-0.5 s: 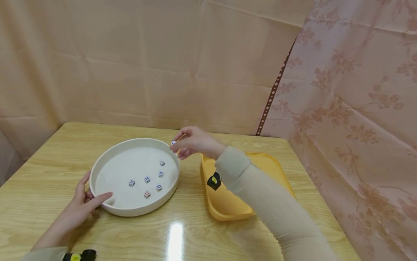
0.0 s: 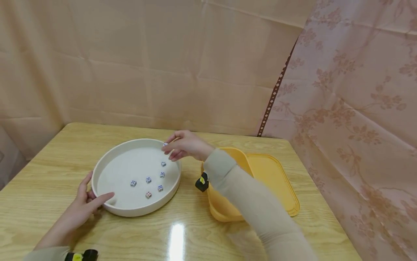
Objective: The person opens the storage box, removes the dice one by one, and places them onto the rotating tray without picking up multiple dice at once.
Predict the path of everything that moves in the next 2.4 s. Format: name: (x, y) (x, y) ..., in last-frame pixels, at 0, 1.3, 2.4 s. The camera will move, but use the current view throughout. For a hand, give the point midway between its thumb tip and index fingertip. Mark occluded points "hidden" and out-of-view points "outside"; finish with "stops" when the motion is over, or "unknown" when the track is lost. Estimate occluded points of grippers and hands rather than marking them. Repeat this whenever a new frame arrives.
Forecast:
small white die: (165, 145) (152, 158) (149, 166)
right hand: (164, 147) (150, 161) (147, 169)

